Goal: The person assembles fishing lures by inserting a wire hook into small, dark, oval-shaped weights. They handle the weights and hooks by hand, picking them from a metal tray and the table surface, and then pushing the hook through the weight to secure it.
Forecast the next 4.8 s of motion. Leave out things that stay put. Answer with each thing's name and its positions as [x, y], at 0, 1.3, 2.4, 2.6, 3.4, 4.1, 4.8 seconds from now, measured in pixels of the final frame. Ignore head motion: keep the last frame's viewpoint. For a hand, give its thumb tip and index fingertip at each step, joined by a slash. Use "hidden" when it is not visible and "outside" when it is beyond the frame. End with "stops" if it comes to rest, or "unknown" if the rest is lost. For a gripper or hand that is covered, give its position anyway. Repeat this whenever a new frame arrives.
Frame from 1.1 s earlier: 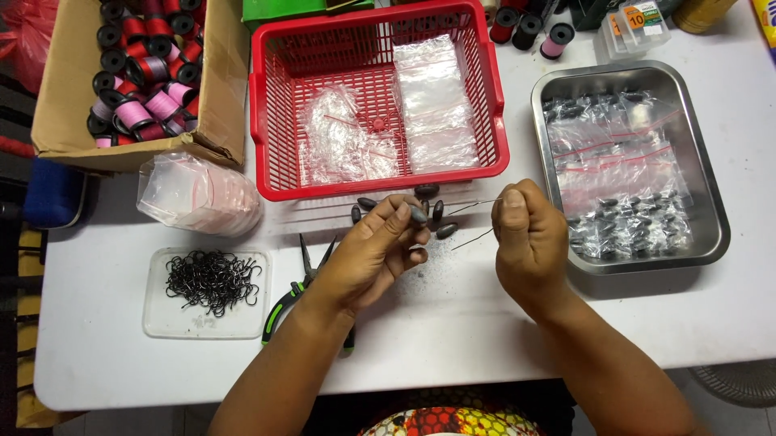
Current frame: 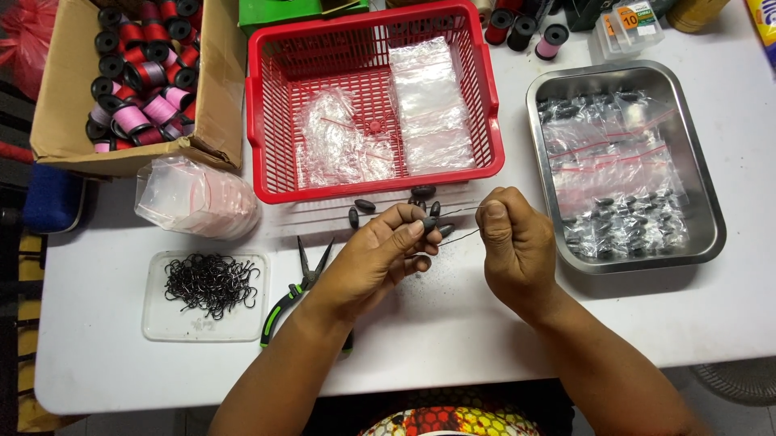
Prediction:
dark gray oval weight: [428, 224] [433, 231] [439, 235] [440, 238] [437, 239] stops
thin bent metal wire: [470, 233] [461, 247] [459, 266] [460, 272] [462, 277] [450, 282] [458, 283]
left hand: [421, 223]/[427, 220] [438, 240]/[439, 223] [438, 237]/[448, 231] [437, 238]/[448, 233] [431, 240]/[447, 243] [440, 253]/[442, 238] [440, 251]/[444, 238]
right hand: [500, 199]/[484, 234] [468, 206]/[464, 234] [457, 212]/[452, 244] [462, 215]/[453, 243] [465, 212]/[463, 249] [446, 222]/[447, 255] [458, 216]/[458, 254]

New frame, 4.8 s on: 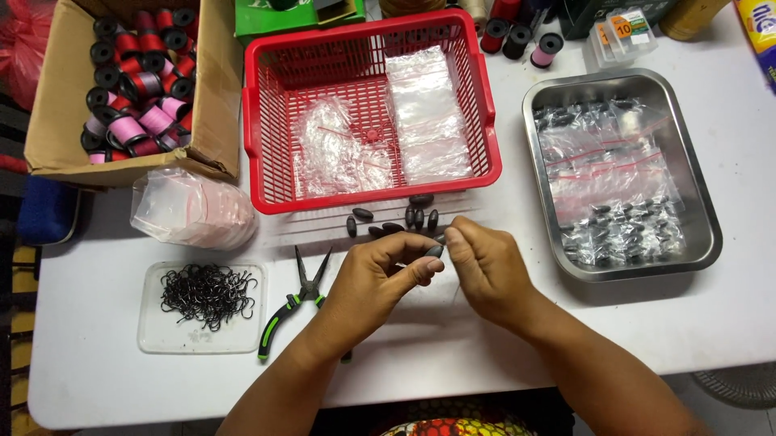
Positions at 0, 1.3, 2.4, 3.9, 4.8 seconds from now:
thin bent metal wire: [457, 291] [461, 292] [455, 295] [452, 300] [472, 285]
left hand: [439, 260]/[443, 246] [435, 252]/[447, 249] [428, 250]/[449, 258] [441, 261]/[443, 254] [435, 265]/[441, 266]
right hand: [457, 224]/[457, 262] [458, 222]/[460, 261] [459, 228]/[460, 268] [454, 233]/[454, 269] [465, 233]/[475, 265]

